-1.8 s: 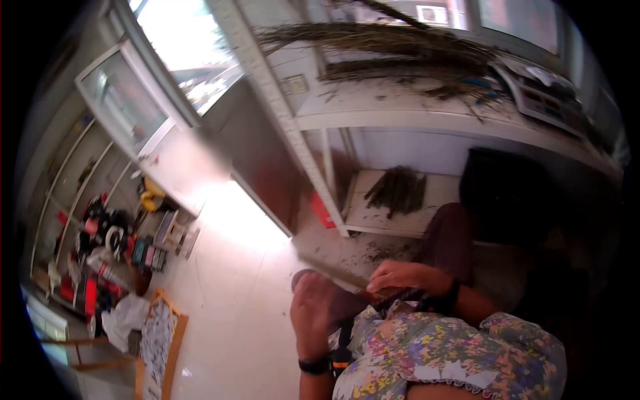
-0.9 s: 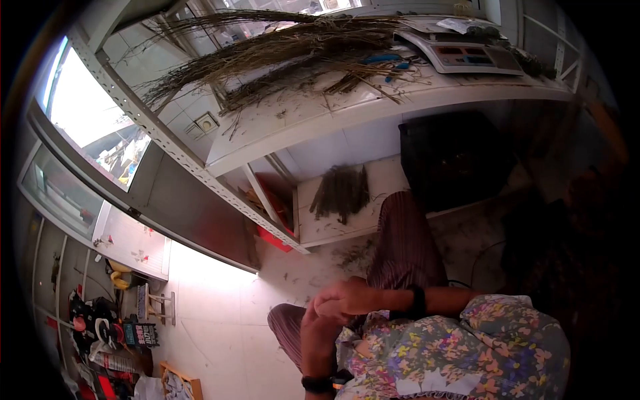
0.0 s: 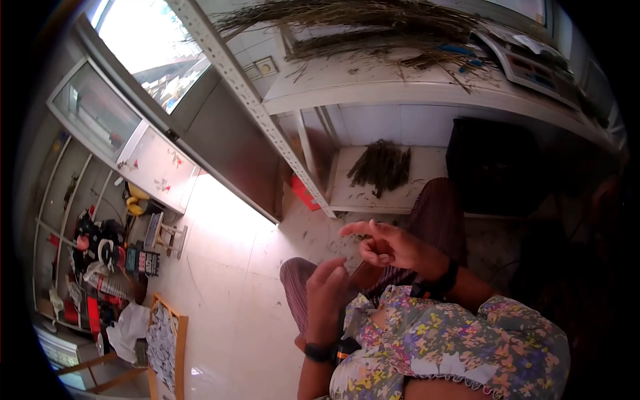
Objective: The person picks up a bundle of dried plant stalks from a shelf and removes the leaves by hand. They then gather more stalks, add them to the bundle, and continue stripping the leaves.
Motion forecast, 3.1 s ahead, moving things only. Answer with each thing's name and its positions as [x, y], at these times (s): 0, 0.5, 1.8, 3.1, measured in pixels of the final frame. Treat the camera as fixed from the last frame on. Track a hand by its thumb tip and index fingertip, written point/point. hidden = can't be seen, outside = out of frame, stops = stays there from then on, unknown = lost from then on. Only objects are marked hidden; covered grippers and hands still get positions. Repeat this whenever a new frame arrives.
left hand: [340, 269]/[346, 260] [336, 270]/[342, 272] [303, 291]/[303, 299] [311, 270]/[312, 271]
right hand: [371, 221]/[343, 235] [352, 274]/[332, 267] [401, 220]/[400, 219] [463, 158]/[461, 154]

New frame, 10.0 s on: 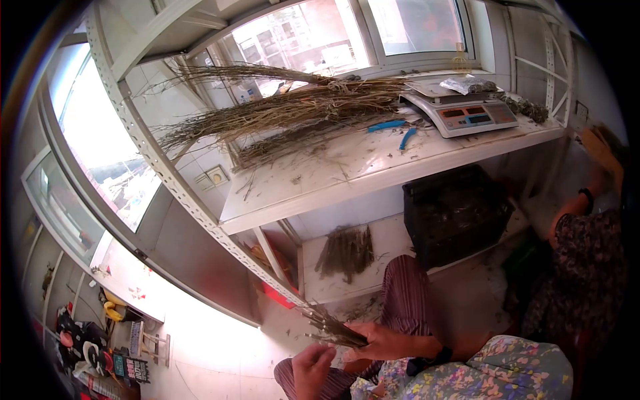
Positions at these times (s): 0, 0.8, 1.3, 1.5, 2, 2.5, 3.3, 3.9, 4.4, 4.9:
bundle of short cut dried stalks: [340, 332] [339, 326] [328, 361] [314, 371] [294, 385] [292, 396] [294, 395] [277, 375] [309, 371] [300, 375]
left hand: [329, 351]/[327, 348] [300, 367]/[292, 357] [338, 353]/[340, 344] [297, 361]/[312, 367] [254, 383]/[273, 385] [251, 390]/[268, 397] [252, 389]/[269, 397] [269, 362]/[283, 369] [316, 365]/[316, 354] [296, 373]/[293, 366]
right hand: [344, 355]/[343, 343] [345, 352]/[348, 345] [345, 376]/[329, 358] [345, 368]/[337, 358] [370, 292]/[368, 294] [406, 267]/[405, 270] [423, 246]/[424, 234] outside/[323, 377] [338, 379]/[327, 359] [356, 351]/[335, 323]

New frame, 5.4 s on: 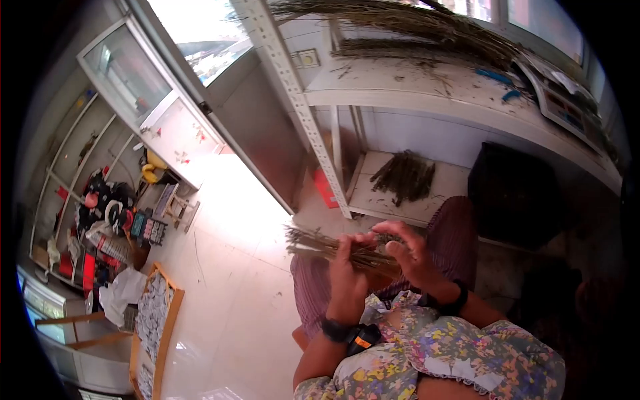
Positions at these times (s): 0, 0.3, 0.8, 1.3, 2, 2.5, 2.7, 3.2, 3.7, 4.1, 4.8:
bundle of short cut dried stalks: [345, 252] [353, 256] [351, 258] [364, 249] [362, 260] [352, 258] [355, 261] [358, 258] [354, 260] [354, 259] [356, 264]
left hand: [343, 236]/[355, 240] [356, 243]/[366, 245] [353, 242]/[368, 239] [363, 244]/[373, 237] [353, 246]/[371, 243] [345, 247]/[357, 246] [346, 247]/[357, 246] [357, 246]/[366, 241] [348, 245]/[362, 248] [347, 244]/[361, 249] [341, 242]/[359, 256]
right hand: [386, 248]/[380, 230] [380, 251]/[377, 238] [373, 276]/[366, 257] [381, 258]/[377, 242] [377, 260]/[374, 250] [378, 265]/[375, 252] [383, 252]/[377, 238] [381, 251]/[374, 241] [369, 270]/[366, 255] [371, 272]/[367, 256] [373, 262]/[362, 264]

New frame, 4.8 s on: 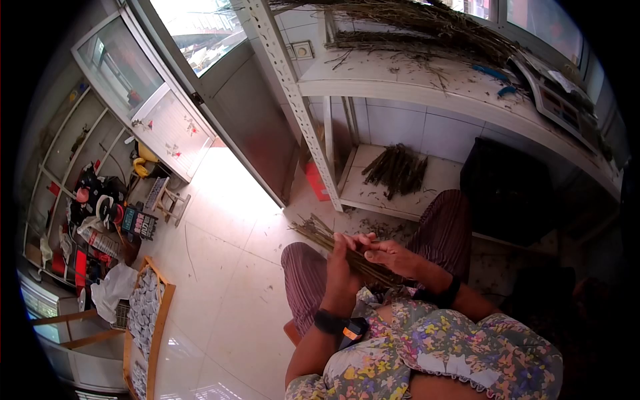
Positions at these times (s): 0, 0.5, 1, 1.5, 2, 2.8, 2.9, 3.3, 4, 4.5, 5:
bundle of short cut dried stalks: [349, 256] [353, 257] [346, 248] [338, 255] [339, 257] [307, 254] [310, 255] [317, 255] [330, 246] [326, 246] [343, 244]
left hand: [334, 233]/[352, 248] [360, 246]/[366, 258] [353, 238]/[354, 229] [324, 235]/[340, 253] [325, 232]/[339, 249] [273, 245]/[292, 253] [274, 244]/[293, 253] [283, 239]/[299, 250] [320, 221]/[329, 241] [320, 221]/[326, 234] [352, 226]/[353, 234]
right hand: [366, 254]/[355, 256] [371, 256]/[355, 269] [361, 263]/[361, 258] [359, 271]/[358, 251] [362, 261]/[355, 254] [362, 281]/[356, 227] [362, 285]/[354, 231] [364, 281]/[353, 236] [397, 222]/[367, 218] [371, 257]/[354, 237] [362, 271]/[362, 245]

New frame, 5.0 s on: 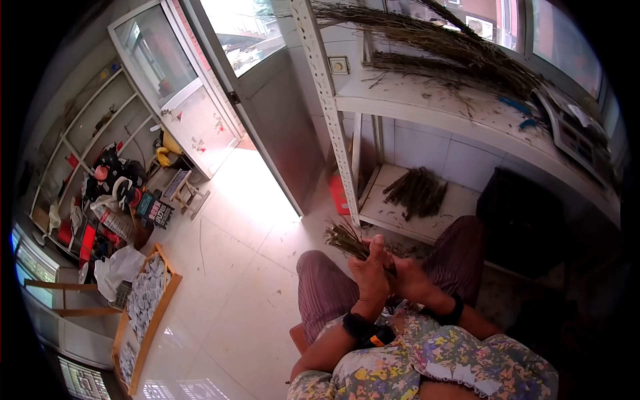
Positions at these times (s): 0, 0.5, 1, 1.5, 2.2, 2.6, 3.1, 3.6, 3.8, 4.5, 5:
bundle of short cut dried stalks: [365, 254] [365, 260] [357, 259] [355, 261] [360, 267] [356, 268] [364, 268] [361, 266] [363, 266] [386, 251] [373, 279]
left hand: [377, 237]/[377, 245] [366, 241]/[369, 246] [349, 227]/[351, 247] [321, 224]/[332, 250] [321, 227]/[333, 247] [317, 227]/[330, 249] [349, 241]/[353, 263] [357, 237]/[360, 263] [352, 238]/[358, 261] [391, 261]/[371, 224] [391, 278]/[383, 270]
right hand: [379, 282]/[382, 257] [385, 301]/[388, 301] [376, 282]/[384, 271] [385, 289]/[374, 284] [391, 275]/[379, 291] [386, 281]/[377, 290] [384, 302]/[371, 294] [374, 291]/[378, 282] [375, 284]/[383, 274] [412, 255]/[412, 254] [399, 269]/[400, 267]

